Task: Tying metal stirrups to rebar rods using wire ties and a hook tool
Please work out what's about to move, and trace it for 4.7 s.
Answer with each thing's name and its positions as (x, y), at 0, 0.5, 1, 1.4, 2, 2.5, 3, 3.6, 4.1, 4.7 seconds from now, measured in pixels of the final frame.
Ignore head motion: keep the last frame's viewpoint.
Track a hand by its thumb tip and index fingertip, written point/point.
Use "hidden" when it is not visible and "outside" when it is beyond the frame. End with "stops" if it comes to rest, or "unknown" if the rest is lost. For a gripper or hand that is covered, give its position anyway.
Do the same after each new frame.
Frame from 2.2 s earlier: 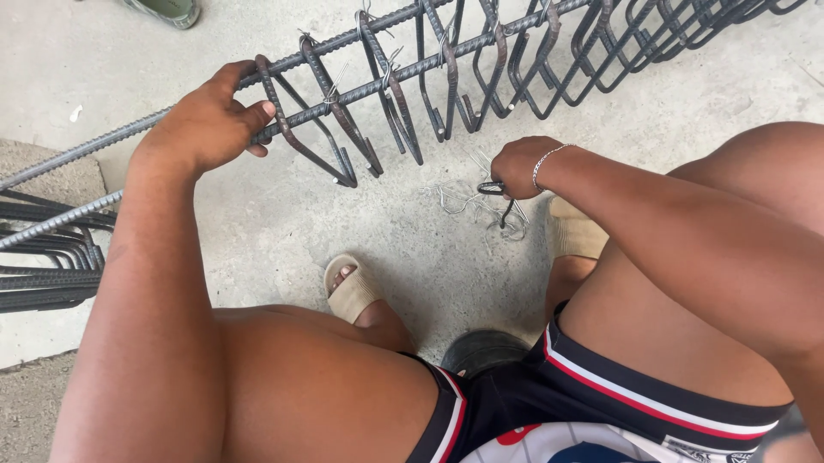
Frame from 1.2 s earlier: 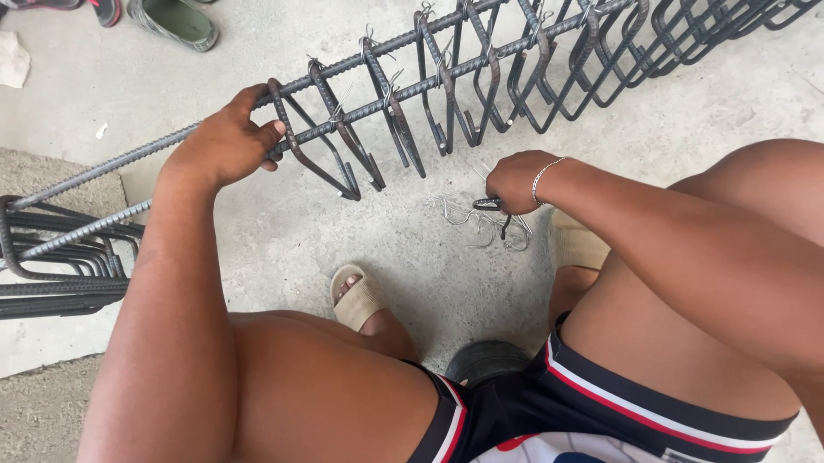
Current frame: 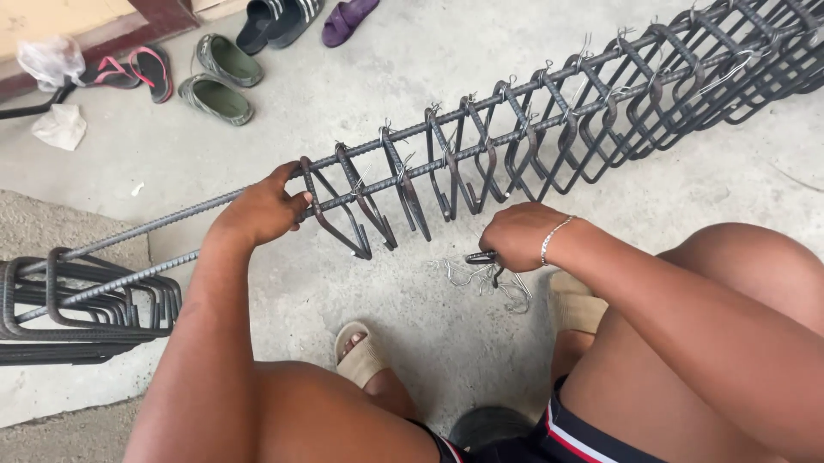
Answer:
metal hook tool with loop handle: (491, 265) (509, 243) (584, 161) (598, 140) (569, 181) (588, 175) (596, 205) (614, 140) (610, 165) (633, 18)
folded silver wire tie: hidden hidden (492, 263) (483, 256) (505, 328) (518, 325) (533, 301) (502, 278) (532, 296) (477, 210)
left hand: (306, 197)/(296, 171) (436, 289)/(443, 216) (491, 270)/(497, 269) (446, 272)/(483, 266) (477, 322)/(505, 314) (515, 335)/(534, 335) (509, 310)/(513, 301) (483, 300)/(498, 292) (513, 324)/(522, 318) (440, 254)/(456, 250)
right hand: (503, 258)/(506, 256) (534, 224)/(524, 219) (644, 81)/(634, 50) (676, 38)/(673, 5) (676, 37)/(660, 31) (708, 31)/(697, 23) (637, 79)/(642, 59) (699, 26)/(698, 19) (678, 49)/(698, 35) outside

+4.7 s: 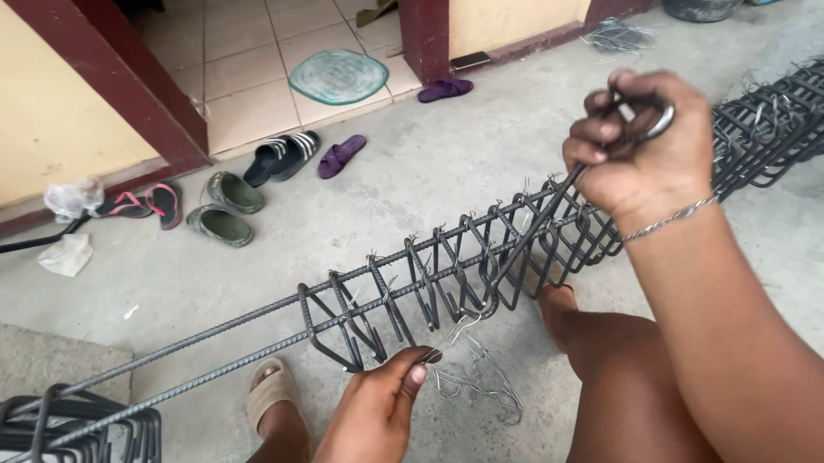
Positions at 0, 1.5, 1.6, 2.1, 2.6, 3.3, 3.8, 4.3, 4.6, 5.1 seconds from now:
metal hook tool with loop handle: (564, 186) (467, 285) (476, 275) (484, 267) (462, 304) (450, 321) (440, 334) (459, 321) (453, 325) (453, 325)
folded silver wire tie: (453, 334) (415, 286) (424, 279) (432, 282) (416, 294) (411, 291) (408, 302) (409, 293) (404, 293) (405, 284)
left hand: (420, 373)/(435, 366) (393, 314)/(415, 315) (388, 311)/(415, 311) (407, 323)/(419, 312) (405, 324)/(415, 328) (409, 329)/(425, 350) (403, 329)/(422, 360) (413, 341)/(382, 301) (402, 348)/(378, 301) (396, 348)/(383, 313)
right hand: (632, 89)/(631, 84) (418, 259)/(401, 270) (431, 242)/(413, 258) (449, 223)/(432, 243) (411, 264)/(399, 279) (397, 308)/(380, 299) (390, 317)/(380, 312) (407, 294)/(409, 293) (401, 291)/(404, 296) (408, 288)/(413, 292)

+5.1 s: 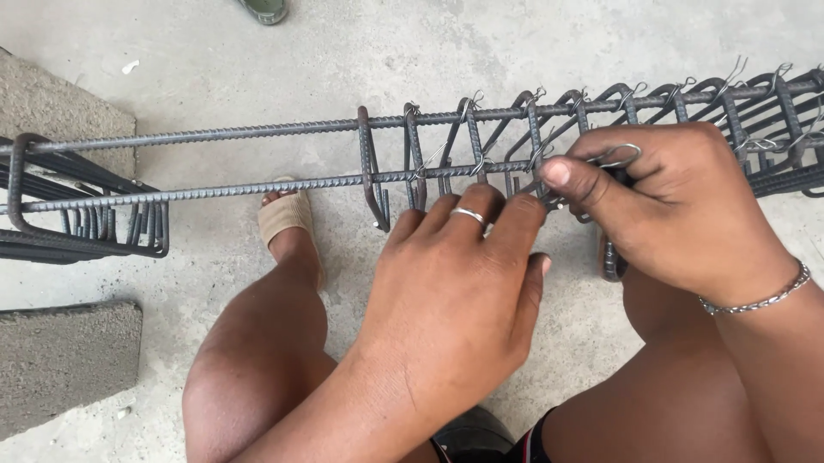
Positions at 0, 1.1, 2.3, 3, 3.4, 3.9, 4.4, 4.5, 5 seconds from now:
metal hook tool with loop handle: (609, 255) (633, 246) (599, 269) (662, 205) (665, 175) (712, 107) (549, 198) (511, 254) (605, 153)
folded silver wire tie: (566, 174) (574, 190) (568, 198) (366, 154) (350, 142) hidden hidden hidden hidden
left hand: (529, 266)/(525, 210) (518, 283)/(521, 235) (558, 259)/(586, 246) (358, 125)/(350, 119) (348, 122)/(341, 124) (369, 130)/(362, 129) (361, 145)/(360, 138) stops
right hand: (557, 177)/(558, 185) (569, 176)/(569, 177) (559, 168)/(540, 207) (624, 133)/(593, 110) (652, 92)/(625, 94) (686, 30)/outside (559, 180)/(513, 120) (518, 246)/(453, 208) (741, 213)/(663, 82)

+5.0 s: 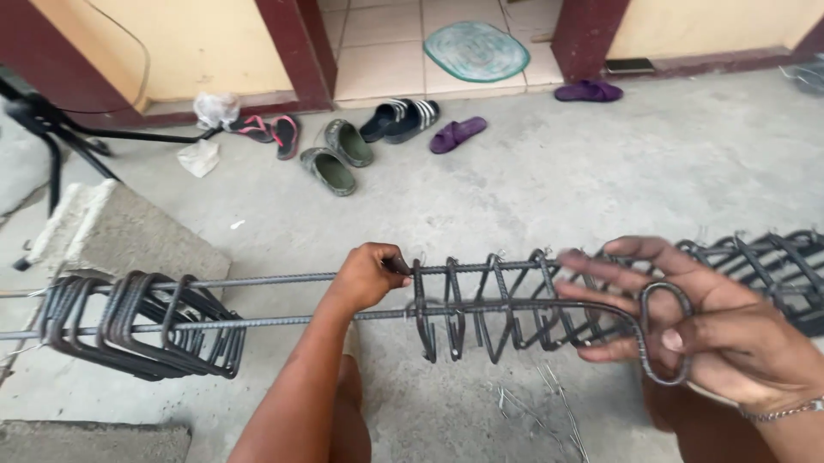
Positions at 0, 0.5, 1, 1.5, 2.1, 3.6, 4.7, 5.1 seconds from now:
metal hook tool with loop handle: (566, 305) (537, 300) (496, 283) (490, 288) (473, 309) (443, 327) (509, 276) (525, 268)
left hand: (405, 286)/(404, 280) (406, 286)/(407, 280) (411, 287)/(412, 280) (408, 287)/(409, 283) (411, 262)/(410, 260) (416, 255)/(419, 255) (429, 335)/(408, 259) (411, 345)/(410, 260)
right hand: (659, 347)/(591, 265) (561, 310)/(530, 281) (502, 285)/(489, 268) (494, 298)/(479, 281) (482, 330)/(454, 287) (445, 398)/(437, 324) (527, 346)/(510, 271) (544, 335)/(528, 258)

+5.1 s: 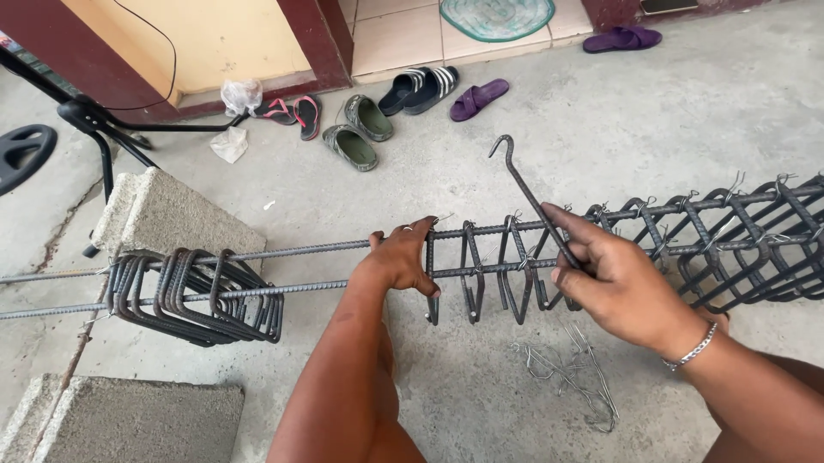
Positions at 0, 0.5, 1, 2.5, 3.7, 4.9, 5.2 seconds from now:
metal hook tool with loop handle: (541, 215) (585, 183) (615, 178) (624, 199) (650, 243) (568, 239) (524, 241)
left hand: (434, 300)/(431, 220) (425, 300)/(432, 220) (436, 300)/(427, 218) (476, 306)/(477, 216) (527, 292)/(498, 205) (489, 244)/(471, 193) (528, 279)/(469, 208)
right hand: (561, 279)/(544, 205) (607, 257)/(590, 180) (632, 248)/(618, 173) (626, 249)/(600, 183) (667, 231)/(644, 213) (631, 245)/(602, 225) (598, 263)/(555, 237)

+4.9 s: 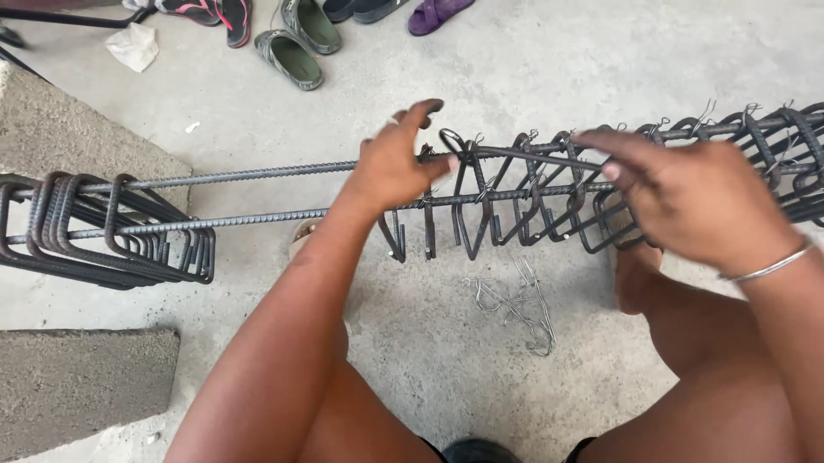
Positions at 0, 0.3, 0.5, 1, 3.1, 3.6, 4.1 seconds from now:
metal hook tool with loop handle: (547, 159) (499, 161) (485, 155) (499, 161) hidden hidden (735, 179)
folded silver wire tie: (543, 325) (543, 325) (543, 325) (543, 325) (533, 347) (533, 350) (523, 351)
left hand: (457, 168)/(438, 108) (497, 208)/(434, 128) (499, 212)/(433, 141) (494, 213)/(432, 144) (522, 364)/(532, 354) (521, 347)/(535, 338) (529, 380)/(539, 369)
right hand: (616, 165)/(586, 143) (579, 186)/(534, 156) (563, 195)/(514, 160) (565, 201)/(525, 158) unknown

